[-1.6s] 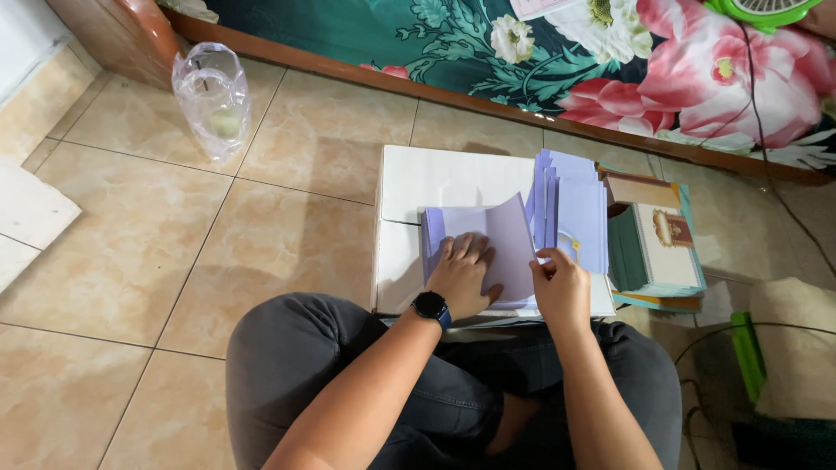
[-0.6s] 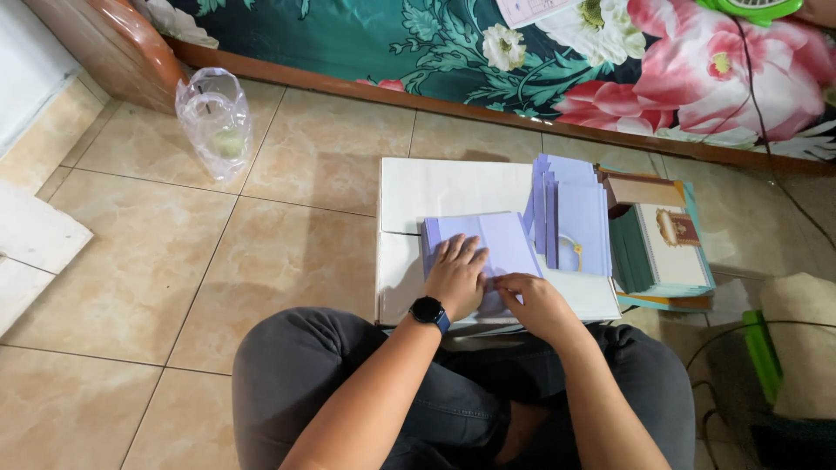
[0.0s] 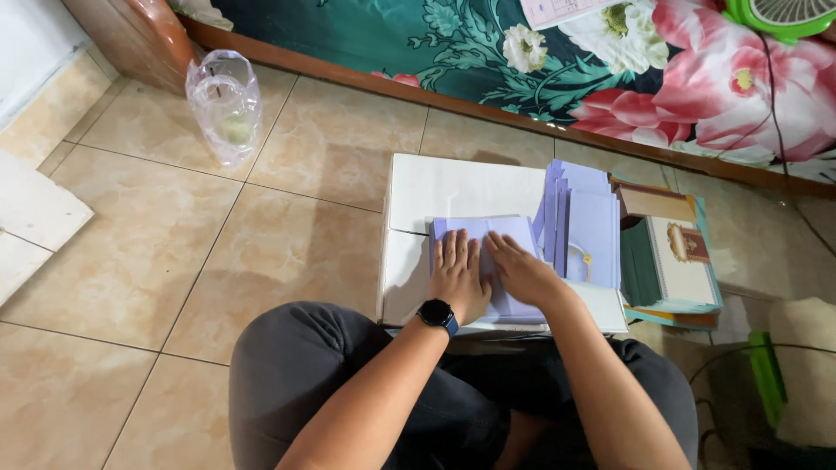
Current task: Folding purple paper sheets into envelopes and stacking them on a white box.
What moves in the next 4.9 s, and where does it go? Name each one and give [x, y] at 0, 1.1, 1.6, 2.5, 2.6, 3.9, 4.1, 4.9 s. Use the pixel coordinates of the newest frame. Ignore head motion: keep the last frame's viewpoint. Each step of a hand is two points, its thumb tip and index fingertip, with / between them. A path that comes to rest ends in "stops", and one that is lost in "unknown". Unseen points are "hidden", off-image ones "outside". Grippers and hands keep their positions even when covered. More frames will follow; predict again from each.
purple paper sheet: [470, 264] [471, 262] [478, 265] [607, 245] [591, 245] stops
left hand: [486, 277]/[473, 241] [478, 269]/[473, 239] [472, 268]/[468, 238] [515, 296]/[508, 263] [514, 294]/[507, 259] [509, 292]/[500, 255] stops
right hand: [501, 267]/[486, 236] [481, 260]/[486, 225] [510, 317]/[513, 318] [612, 271]/[633, 263] [603, 265]/[641, 249] [546, 274]/[551, 259] [547, 280]/[548, 262] [543, 282]/[544, 257]

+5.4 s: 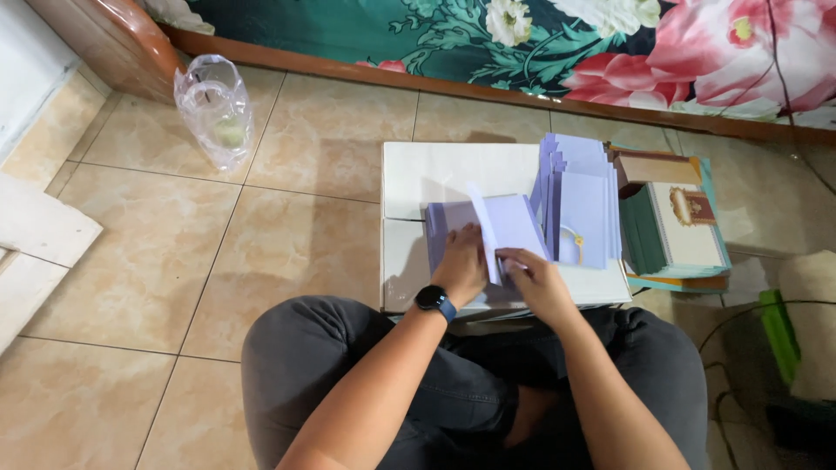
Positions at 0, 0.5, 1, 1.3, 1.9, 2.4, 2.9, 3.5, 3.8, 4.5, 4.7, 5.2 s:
purple paper sheet: [482, 236] [469, 240] [466, 242] [469, 241] [471, 242] [475, 234] [565, 194] [588, 214] stops
left hand: [492, 246]/[490, 228] [489, 256]/[485, 226] [485, 251]/[476, 220] [477, 250]/[473, 217] [477, 249]/[471, 217] [478, 243]/[479, 213] [497, 245]/[497, 212] [507, 269]/[500, 236] stops
right hand: [510, 268]/[497, 259] [501, 261]/[490, 239] [495, 253]/[480, 222] [492, 260]/[485, 229] [503, 305]/[500, 268] [508, 257]/[523, 242] [595, 230]/[598, 218] [539, 256]/[554, 252] [533, 257]/[552, 244] [541, 253]/[554, 236] [540, 247]/[547, 233] [537, 245]/[542, 245]

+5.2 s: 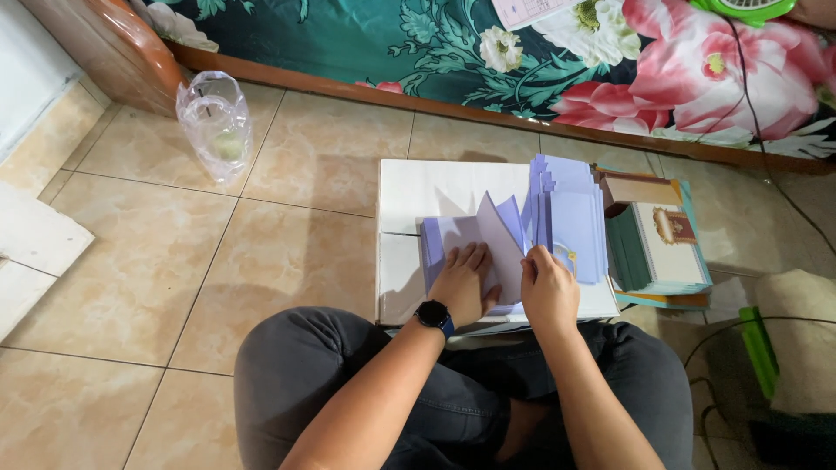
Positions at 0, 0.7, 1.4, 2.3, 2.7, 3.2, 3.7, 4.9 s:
purple paper sheet: [489, 256] [493, 257] [489, 259] [492, 256] [489, 254] [471, 261] [457, 264] [469, 262]
left hand: [498, 288]/[487, 254] [497, 290]/[484, 259] [498, 290]/[486, 259] [502, 298]/[484, 255] [506, 298]/[486, 255] [491, 285]/[480, 239] [465, 272]/[472, 244] [465, 263]/[462, 234]
right hand: [524, 265]/[529, 265] [536, 266]/[543, 261] [534, 267]/[533, 263] [532, 271]/[538, 260] [523, 266]/[534, 257] [507, 265]/[509, 263] [495, 284]/[482, 273] [482, 273]/[497, 271]

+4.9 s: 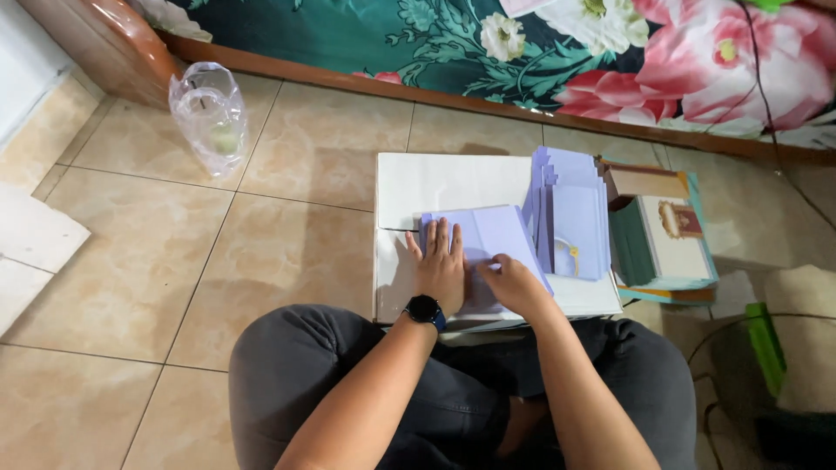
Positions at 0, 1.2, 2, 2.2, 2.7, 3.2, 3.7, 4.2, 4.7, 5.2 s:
purple paper sheet: [462, 257] [578, 240] [578, 240] [578, 240] [578, 240] [578, 240] [578, 240] hidden hidden hidden
purple paper sheet: hidden [478, 258] [481, 253] [465, 256] [455, 253] [455, 257] [454, 257] [538, 217] [583, 233] [564, 242]
left hand: [459, 257]/[456, 227] [487, 286]/[482, 249] [485, 287]/[481, 258] [459, 254]/[456, 231] [467, 264]/[465, 233] [461, 261]/[456, 231] [458, 259]/[455, 229] [490, 261]/[482, 222] [499, 302]/[487, 255] [500, 287]/[484, 253]
right hand: [476, 268]/[492, 265] [524, 264]/[535, 248] [519, 250]/[513, 255] [493, 285]/[489, 282] [477, 268]/[465, 236] [476, 273]/[470, 241] [484, 292]/[491, 280] [562, 255]/[561, 249] [596, 256]/[625, 240] [522, 266]/[534, 250]

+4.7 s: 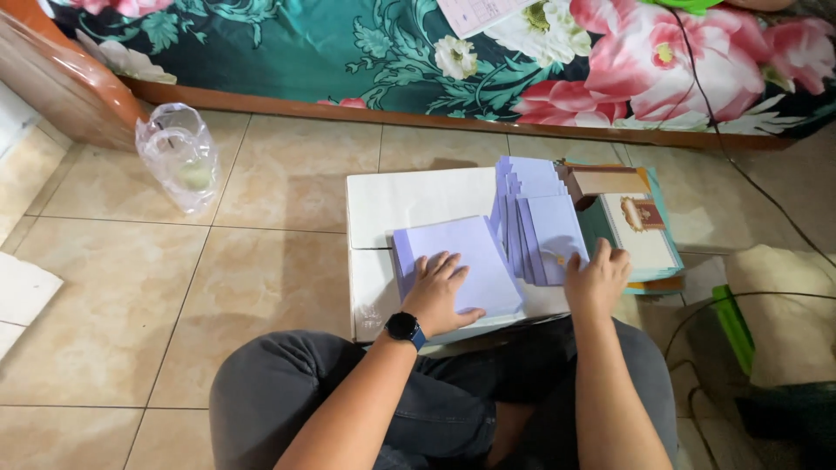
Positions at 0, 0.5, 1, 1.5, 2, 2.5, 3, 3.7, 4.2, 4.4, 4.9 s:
purple paper sheet: [558, 239] [524, 250] stops
purple paper sheet: [457, 270] [454, 269] [456, 265] [457, 268] [453, 268] [454, 270] [426, 277] [433, 277] [436, 272] [440, 274] [439, 286]
left hand: [481, 315]/[466, 269] [480, 300]/[462, 267] [476, 293]/[461, 271] [463, 291]/[464, 274] [460, 290]/[459, 273] [463, 291]/[461, 270] [443, 280]/[443, 251] [440, 281]/[434, 252] [440, 275]/[433, 247] [458, 274]/[451, 237] [460, 341]/[453, 286]
right hand: [574, 260]/[599, 242] [502, 276]/[512, 260] [506, 278]/[513, 270] [507, 278]/[506, 276] [506, 275]/[504, 271] [487, 285]/[499, 268] [458, 304]/[452, 303] [457, 299]/[449, 260] [457, 305]/[471, 273] [461, 289]/[475, 282] [472, 289]/[471, 286]

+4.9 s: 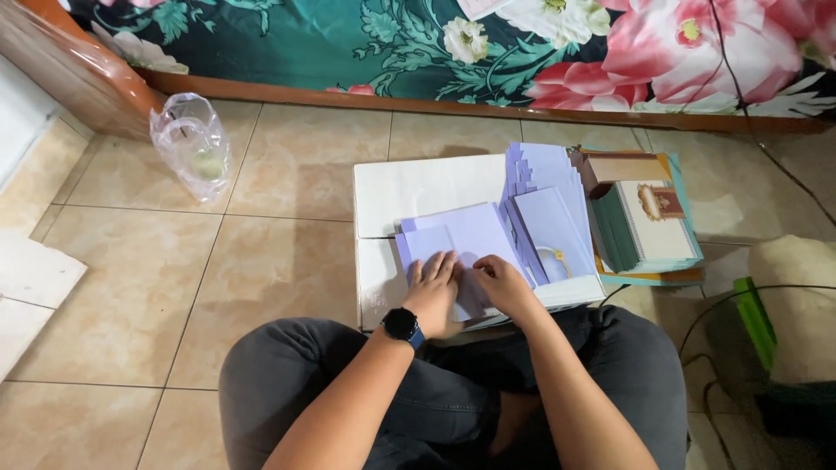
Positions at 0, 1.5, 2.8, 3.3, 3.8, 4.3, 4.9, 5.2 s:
purple paper sheet: [441, 268] [565, 229] [565, 229] [565, 229] [565, 229] [565, 229] [565, 229] hidden
purple paper sheet: hidden [472, 249] [439, 257] [439, 258] [441, 254] [441, 255] [445, 253] [562, 214]
left hand: [462, 323]/[457, 267] [478, 287]/[470, 253] [456, 271]/[449, 237] [449, 262]/[444, 233] [451, 264]/[442, 235] [449, 261]/[438, 235] [450, 260]/[443, 218] [467, 267]/[460, 227]
right hand: [475, 270]/[476, 268] [512, 261]/[510, 246] [455, 257]/[445, 234] [470, 296]/[457, 262] [457, 242]/[445, 211] [469, 295]/[473, 267] [474, 269]/[477, 266] [595, 236]/[597, 235]

